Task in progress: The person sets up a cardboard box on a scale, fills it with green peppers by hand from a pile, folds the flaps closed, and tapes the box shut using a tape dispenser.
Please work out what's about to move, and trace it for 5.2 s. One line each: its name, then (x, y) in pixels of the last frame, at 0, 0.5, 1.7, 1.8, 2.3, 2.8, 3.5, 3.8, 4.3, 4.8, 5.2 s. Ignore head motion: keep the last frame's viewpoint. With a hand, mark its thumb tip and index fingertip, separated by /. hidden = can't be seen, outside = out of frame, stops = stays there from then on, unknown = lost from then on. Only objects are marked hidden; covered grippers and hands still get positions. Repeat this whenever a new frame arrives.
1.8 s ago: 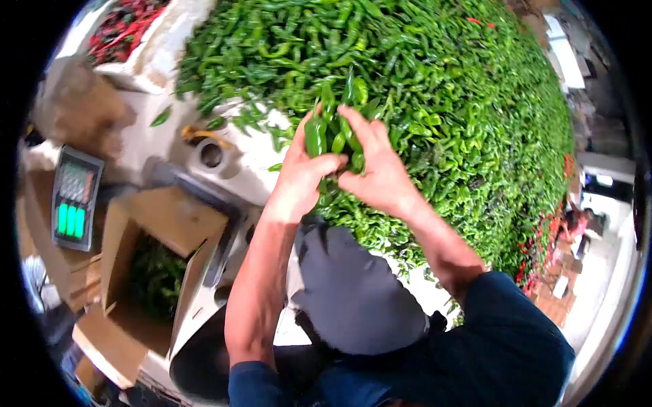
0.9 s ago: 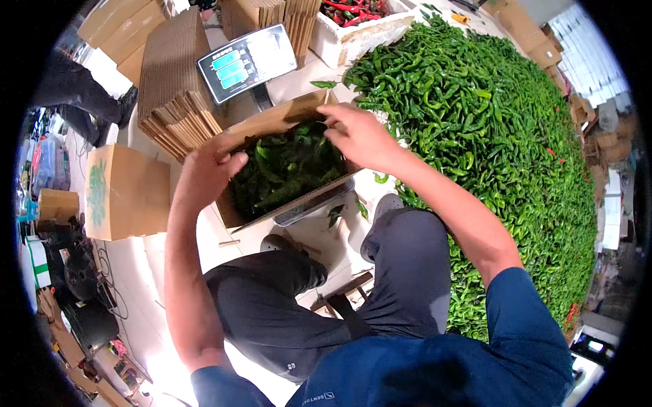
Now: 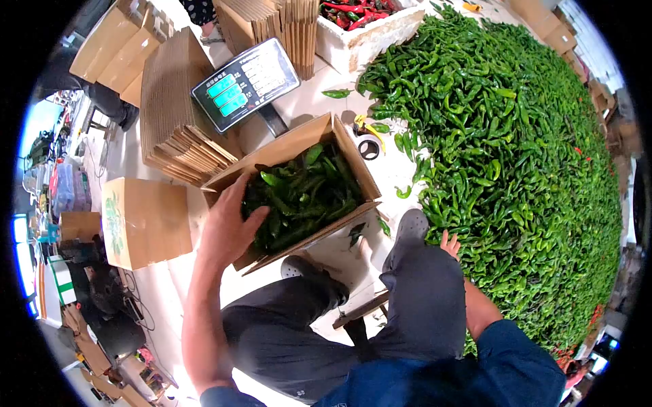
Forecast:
large bunch of green peppers: hidden hidden hidden hidden (445, 261) (449, 260) (450, 258) (465, 251) (528, 213) (426, 143) (292, 166)
left hand: (264, 208)/(247, 173) (312, 164)/(307, 143) (377, 284)/(384, 270) (383, 269)/(386, 255) (446, 237)/(445, 217) (453, 252)/(454, 228) (460, 255)/(459, 237) (468, 250)/(466, 235) (507, 232)/(519, 189) (392, 196)/(349, 26) (295, 223)/(250, 173)
right hand: (436, 250)/(448, 230) (433, 257)/(445, 235) (437, 264)/(445, 240) (439, 269)/(449, 246) (446, 289)/(432, 297) (464, 269)/(443, 265) (457, 253)/(443, 250) (469, 250)/(460, 247) (523, 227)/(517, 209) (493, 234)/(433, 152) (290, 220)/(284, 171)

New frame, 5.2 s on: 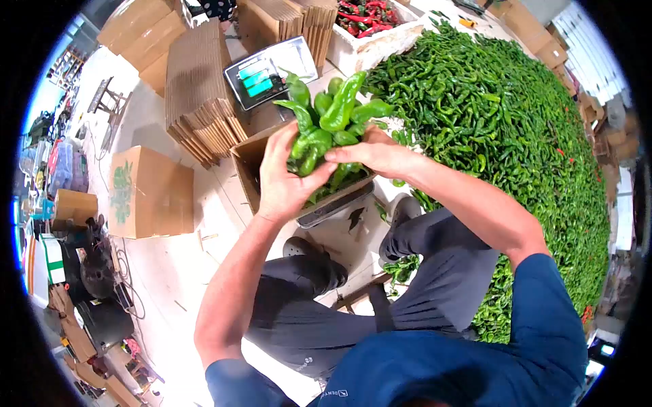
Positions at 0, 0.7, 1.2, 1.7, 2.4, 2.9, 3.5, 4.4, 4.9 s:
large bunch of green peppers: (326, 124) (313, 155) (317, 156) (317, 160) (314, 169) (314, 169) hidden hidden hidden
left hand: (326, 165)/(298, 121) (291, 193)/(291, 162) (284, 189)/(287, 162) (288, 178)/(289, 158) (264, 148)/(252, 142) (258, 180)/(243, 203) (255, 185)/(246, 210) (250, 179)/(244, 196) (248, 179)/(240, 191)
right hand: (328, 156)/(320, 126) (343, 157)/(334, 130) (351, 151)/(342, 138) (356, 147)/(342, 132) (362, 138)/(364, 131) (363, 143)/(377, 144) (368, 148)/(375, 152) (373, 140)/(376, 141) (359, 143)/(369, 137)

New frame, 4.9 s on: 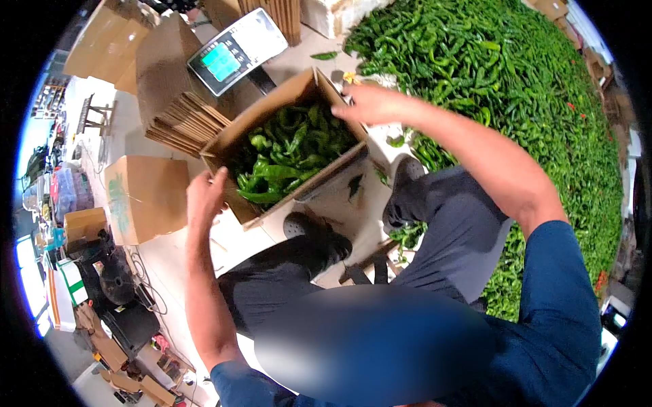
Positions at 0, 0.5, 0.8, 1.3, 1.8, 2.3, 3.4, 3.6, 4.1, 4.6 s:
small bunch of green peppers: hidden hidden hidden hidden hidden (415, 108) (452, 93) (424, 69) (277, 126) (288, 100)
left hand: (224, 169)/(220, 181) (245, 162)/(243, 148) (268, 196)/(257, 181) (271, 155)/(261, 143) (278, 136)/(265, 115) (278, 141)/(265, 122) (286, 134)/(284, 114) (278, 132)/(272, 113) (112, 180)/(116, 164) (177, 146)/(182, 140)
right hand: (334, 111)/(348, 101) (402, 99)/(390, 70) (420, 110)/(408, 74) (413, 144)/(412, 129) (381, 175)/(377, 164) (409, 116)/(416, 110) (463, 89)/(454, 72) (441, 63)/(424, 43) (290, 130)/(274, 119) (284, 113)/(268, 80)

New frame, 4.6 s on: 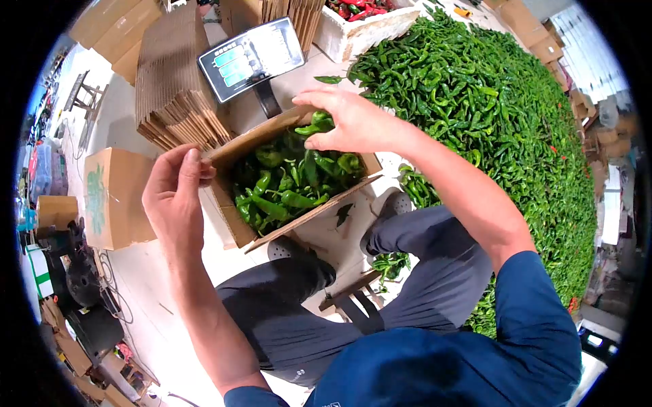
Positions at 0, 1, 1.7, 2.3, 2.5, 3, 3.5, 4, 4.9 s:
single green pepper: hidden hidden (396, 70) (309, 95) (327, 103) (222, 169) hidden hidden hidden
left hand: (190, 152)/(195, 146) (260, 139)/(257, 131) (238, 125)/(234, 122) (162, 136)/(170, 131) (148, 149)/(157, 143) (131, 163)/(141, 154) (143, 161)/(152, 153) (258, 153)/(254, 139) (351, 185)/(352, 135)
right hand: (310, 137)/(299, 99) (373, 109)/(368, 96) (388, 69)/(394, 64) (300, 116)/(288, 89) (321, 116)/(300, 95) (244, 174)/(217, 161) (319, 124)/(324, 111) (347, 113)/(344, 101) (385, 139)/(382, 119)

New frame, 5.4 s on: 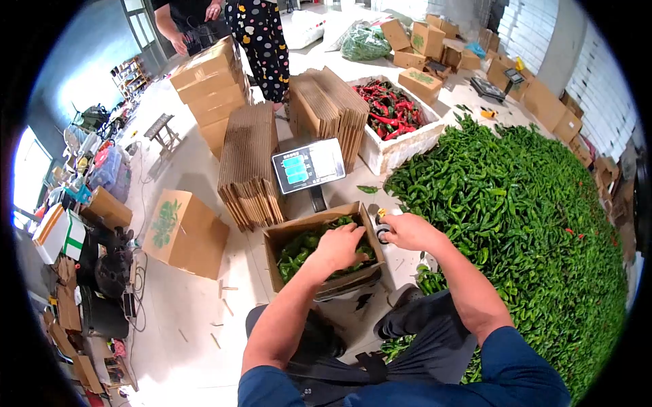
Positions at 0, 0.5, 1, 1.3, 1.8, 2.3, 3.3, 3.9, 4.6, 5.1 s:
left hand: (364, 258)/(362, 228) (304, 234)/(291, 216) (279, 258)/(271, 242) (267, 261)/(253, 254) (279, 264)/(260, 245) (281, 270)/(270, 246) (286, 264)/(276, 238) (294, 275)/(294, 258) (325, 276)/(328, 247) (337, 271)/(322, 231)
right hand: (384, 237)/(384, 224) (382, 238)/(384, 226) (373, 243)/(372, 227) (375, 240)/(381, 223) (375, 241)/(377, 216) (377, 236)/(379, 215) (374, 239)/(378, 218) (369, 244)/(367, 216) (349, 262)/(350, 224) (347, 262)/(344, 228)

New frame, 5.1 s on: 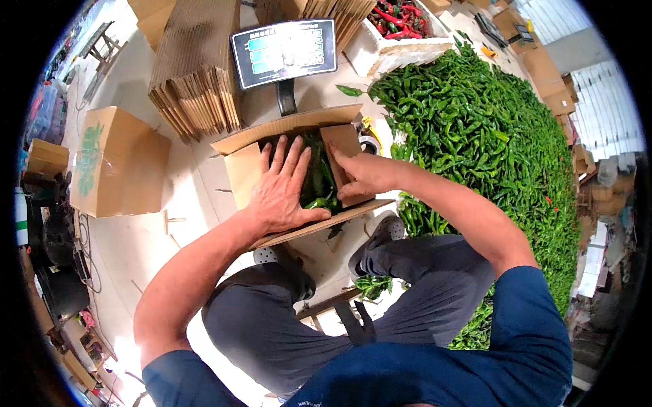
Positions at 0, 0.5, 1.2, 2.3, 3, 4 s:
left hand: (328, 211)/(306, 148) (332, 206)/(320, 150) (331, 224)/(325, 167) (331, 207)/(314, 155) (329, 201)/(312, 154) (330, 199)/(321, 154)
right hand: (340, 195)/(335, 143) (345, 198)/(340, 140) (337, 188)/(331, 152) (326, 192)/(317, 151) (328, 189)/(319, 151) (331, 172)/(322, 140)

